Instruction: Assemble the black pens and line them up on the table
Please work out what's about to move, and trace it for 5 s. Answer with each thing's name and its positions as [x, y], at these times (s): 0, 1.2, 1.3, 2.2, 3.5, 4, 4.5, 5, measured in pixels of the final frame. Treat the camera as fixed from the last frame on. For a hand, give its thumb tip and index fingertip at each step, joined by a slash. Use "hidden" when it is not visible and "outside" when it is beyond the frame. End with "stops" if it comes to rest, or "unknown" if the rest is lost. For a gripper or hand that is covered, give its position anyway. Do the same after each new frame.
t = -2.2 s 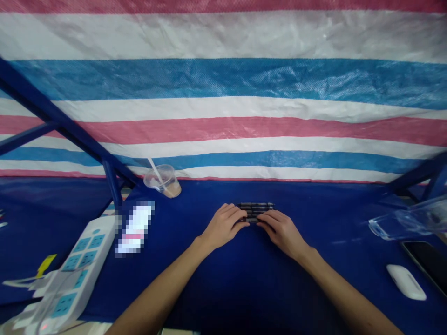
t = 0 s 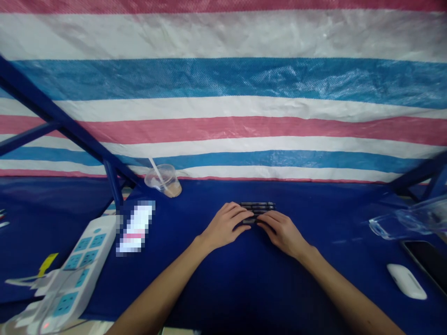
left hand: [250, 225]/[253, 218] [241, 212]/[243, 210] [243, 215]/[245, 212] [251, 223]/[251, 213] [248, 219]/[245, 220] [248, 220]/[246, 217] [247, 219]/[246, 218] [249, 220]/[248, 222]
right hand: [260, 224]/[255, 221] [270, 214]/[262, 212] [268, 216]/[260, 213] [262, 220]/[259, 220] stops

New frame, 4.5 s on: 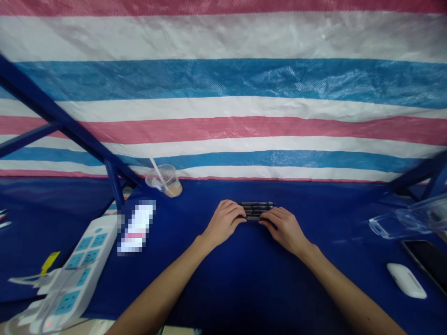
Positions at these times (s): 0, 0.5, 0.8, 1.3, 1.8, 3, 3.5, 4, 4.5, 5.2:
black pen: [254, 219] [254, 220] [254, 220] [254, 220] [257, 212] [257, 212] [258, 199] [258, 200] [257, 218] [256, 218]
black pen: [256, 204] [256, 204] [256, 204] [256, 204] [256, 204] [256, 204] [256, 204] [257, 204] [257, 223] [256, 223]
black pen: [256, 208] [256, 208] [256, 208] [256, 208] [256, 208] [256, 208] [256, 208] [257, 207] [257, 227] [256, 227]
black pen: [255, 213] [255, 213] [255, 213] [255, 213] [255, 213] [255, 213] [255, 213] [257, 211] [257, 232] [255, 232]
left hand: [247, 218]/[246, 218] [249, 219]/[248, 221] [249, 221]/[247, 221] [250, 221]/[248, 223] [245, 214]/[244, 215] [245, 215]/[244, 215] [244, 200]/[244, 199] [253, 214]/[254, 194] [253, 237]/[256, 217] [254, 230]/[254, 230]
right hand: [261, 220]/[260, 220] [263, 219]/[262, 220] [262, 221]/[261, 221] [262, 220]/[262, 221] [277, 205]/[267, 208] [287, 196]/[274, 208] [276, 198]/[272, 197] [263, 208]/[261, 199] [261, 237]/[255, 217] [258, 232]/[262, 236]

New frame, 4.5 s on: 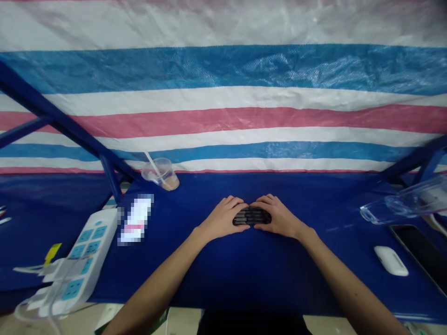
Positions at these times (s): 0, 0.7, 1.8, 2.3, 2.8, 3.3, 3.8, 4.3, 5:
left hand: [248, 227]/[250, 208] [248, 221]/[248, 220] [247, 218]/[251, 215] [244, 213]/[249, 210] [246, 214]/[245, 214] [246, 213]/[243, 217] [244, 212]/[237, 221] stops
right hand: [255, 227]/[250, 208] [252, 222]/[256, 226] [253, 216]/[253, 217] [253, 215]/[249, 211] [253, 214]/[251, 214] stops

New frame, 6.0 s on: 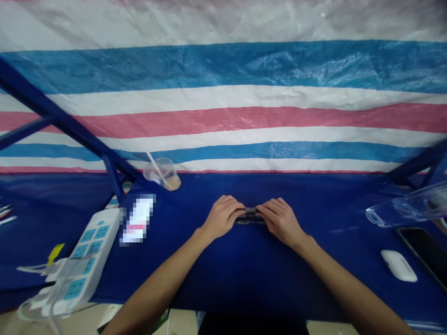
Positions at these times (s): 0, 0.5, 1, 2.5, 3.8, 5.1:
right hand: [259, 213]/[255, 210] [259, 213]/[255, 211] [258, 215]/[253, 213] [257, 216]/[253, 213] [268, 207]/[259, 203] [260, 212]/[256, 210]

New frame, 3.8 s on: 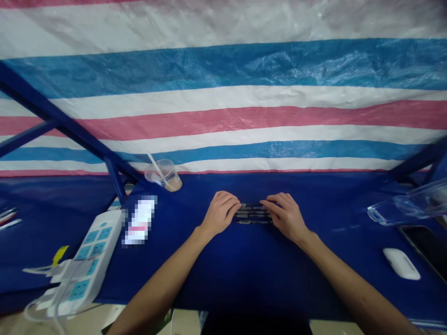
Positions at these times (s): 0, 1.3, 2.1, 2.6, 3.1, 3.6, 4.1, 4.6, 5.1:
left hand: [240, 204]/[242, 206] [246, 210]/[246, 211] [246, 211]/[248, 209] [246, 211]/[247, 210] [248, 214]/[247, 213] [246, 210]/[246, 213] [240, 202]/[240, 207] stops
right hand: [269, 206]/[259, 202] [261, 211]/[256, 209] [261, 212]/[255, 206] [261, 211]/[255, 206] [262, 211]/[256, 206] [260, 212]/[256, 206] [270, 196]/[266, 200] [282, 189]/[274, 202] [280, 188]/[270, 201]

